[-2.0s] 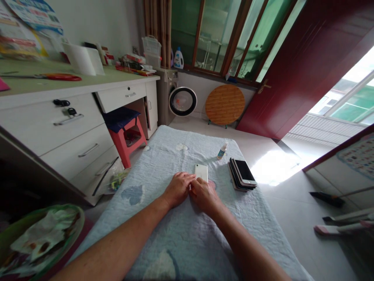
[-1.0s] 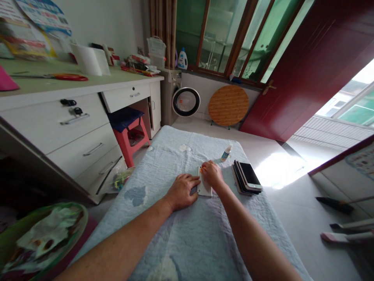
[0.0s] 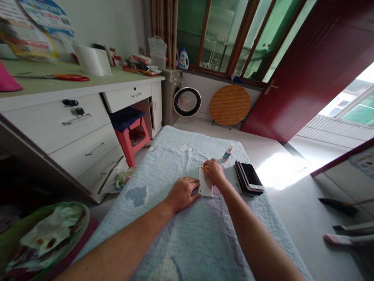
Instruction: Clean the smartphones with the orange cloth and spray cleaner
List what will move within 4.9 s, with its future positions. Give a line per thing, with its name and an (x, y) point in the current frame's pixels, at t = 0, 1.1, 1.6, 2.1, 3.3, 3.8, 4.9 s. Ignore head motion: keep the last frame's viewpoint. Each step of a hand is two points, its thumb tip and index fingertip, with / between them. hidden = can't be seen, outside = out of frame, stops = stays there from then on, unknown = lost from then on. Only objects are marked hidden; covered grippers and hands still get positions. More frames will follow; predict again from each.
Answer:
orange cloth: (203, 167) (208, 199) (221, 183) (219, 185) (234, 194) stops
left hand: (203, 196)/(202, 187) (201, 195)/(202, 186) (200, 195)/(198, 185) (200, 195)/(199, 185) (203, 195)/(201, 188) (201, 192)/(204, 180) (192, 178)/(190, 164)
right hand: (205, 168)/(203, 168) (213, 197)/(209, 200) (222, 182)/(218, 183) (219, 184)/(219, 188) (206, 185)/(210, 174) (208, 189)/(204, 179) (204, 192)/(202, 177)

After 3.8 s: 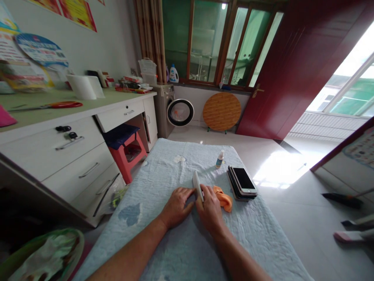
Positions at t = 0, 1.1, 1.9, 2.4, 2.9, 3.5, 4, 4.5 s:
white smartphone: (198, 188) (195, 191) (242, 179) (244, 179) (244, 178) (244, 180) (244, 176) (232, 177)
stack of smartphones: (242, 183) (242, 183) (242, 183) (242, 183) (243, 184) (243, 185) (243, 182) (231, 183)
left hand: (194, 202)/(197, 190) (185, 189)/(182, 175) (191, 192)/(191, 179) (228, 179)/(226, 178) (242, 172)/(245, 175) (246, 175)/(246, 175) unknown
right hand: (201, 199)/(197, 189) (198, 202)/(195, 187) (241, 181)/(241, 174) (252, 175)/(251, 173) (249, 175)/(244, 174) (246, 178)/(243, 174) (248, 178)/(243, 174) (235, 177)/(232, 169)

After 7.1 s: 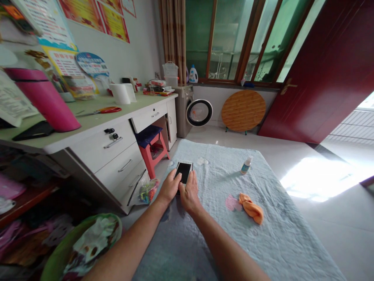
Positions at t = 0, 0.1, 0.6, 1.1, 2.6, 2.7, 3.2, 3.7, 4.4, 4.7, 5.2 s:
white smartphone: (183, 174) (183, 174) (207, 167) (233, 189) stops
orange cloth: (251, 208) (251, 208) (251, 208) (251, 208) (234, 200) (228, 202) (230, 202) (228, 200) (227, 203) (229, 205) (231, 209)
left hand: (180, 173)/(178, 169) (180, 173)/(178, 168) (200, 173)/(198, 162) (221, 190)/(223, 181) (233, 202)/(227, 186) (234, 203)/(229, 188) (222, 191)/(225, 194) (218, 186)/(222, 188) (220, 184)/(230, 187) (234, 202)/(234, 191) (232, 204)/(230, 201)
right hand: (181, 185)/(190, 172) (181, 185)/(190, 171) (199, 180)/(197, 168) (229, 196)/(225, 186) (235, 195)/(234, 192) (230, 197)/(230, 194) (233, 197)/(232, 198) (228, 204)/(231, 202) (236, 195)/(234, 197) (240, 195)/(238, 193) (241, 204)/(239, 207)

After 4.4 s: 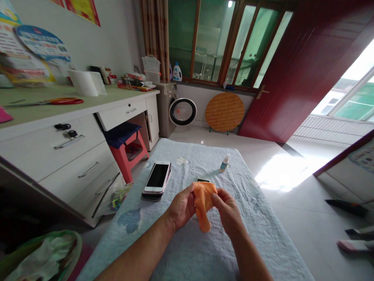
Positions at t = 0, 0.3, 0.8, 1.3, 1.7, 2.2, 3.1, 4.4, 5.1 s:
orange cloth: (203, 203) (205, 205) (206, 209) (204, 204) (200, 196) (206, 200) (204, 206) (183, 192) (208, 237)
small spray bottle: (224, 165) (224, 165) (224, 165) (224, 165) (224, 165) (224, 165) (224, 165) (225, 164) (222, 193)
clear bottle cap: hidden hidden hidden hidden hidden hidden hidden (229, 157) (227, 178)
left hand: (196, 184)/(207, 186) (209, 202)/(210, 190) (207, 203)/(205, 200) (204, 195)/(202, 193) (204, 194)/(201, 193) (203, 199)/(198, 179) (199, 188)/(200, 191) (185, 185)/(184, 184) (215, 226)/(217, 202)
right hand: (212, 194)/(210, 196) (216, 193)/(214, 192) (216, 202)/(214, 206) (218, 205)/(215, 203) (212, 193)/(205, 195) (216, 199)/(217, 197) (216, 196)/(214, 181) (224, 159)/(231, 153) (230, 181)/(223, 181)

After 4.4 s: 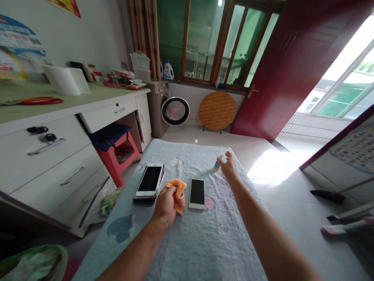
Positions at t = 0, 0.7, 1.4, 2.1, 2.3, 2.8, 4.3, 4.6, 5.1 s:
orange cloth: (178, 194) (203, 238) (212, 242) (212, 240) (212, 239) (212, 239) stops
small spray bottle: (219, 163) (216, 194) (212, 205) (211, 206) (211, 205) (210, 205) (206, 202) stops
clear bottle cap: (223, 156) (221, 178) (215, 190) (224, 180) (223, 186) hidden hidden (224, 185) (220, 186)
left hand: (179, 186)/(178, 186) (210, 227)/(212, 203) (217, 212)/(219, 212) (215, 223)/(215, 215) (214, 223)/(215, 214) (217, 222)/(215, 210) (213, 219)/(212, 210) stops
right hand: (218, 158)/(224, 152) (224, 180)/(217, 181) (218, 185)/(213, 190) (223, 183)/(221, 180) (223, 187)/(220, 184) (223, 184)/(221, 179) (223, 189)/(221, 180) (224, 185)/(221, 182) (222, 188)/(218, 182)

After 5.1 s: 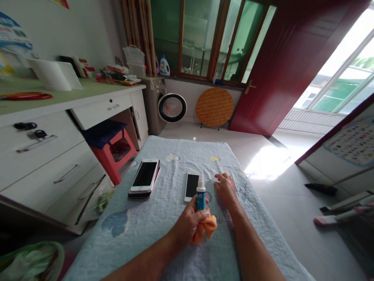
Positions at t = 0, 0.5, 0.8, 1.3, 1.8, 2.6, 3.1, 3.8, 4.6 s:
orange cloth: (205, 228) (206, 228) (207, 230) (199, 212) (196, 226) (187, 191) (183, 191) (186, 195) (188, 190)
small spray bottle: (201, 196) (201, 196) (208, 190) (221, 189) (218, 194) (205, 198) (197, 196) (199, 195) (202, 193)
left hand: (208, 211)/(207, 203) (211, 212)/(209, 200) (215, 220)/(214, 204) (201, 195)/(201, 191) (195, 209)/(203, 205) (186, 189)/(185, 175) (177, 184)/(182, 174) (177, 183)/(183, 175) (181, 185)/(184, 177)
right hand: (218, 183)/(214, 177) (201, 189)/(197, 186) (210, 185)/(204, 174) (221, 182)/(219, 164) (216, 187)/(212, 167) (200, 195)/(200, 173) (194, 200)/(189, 184) (196, 199)/(192, 180) (196, 196)/(196, 179)

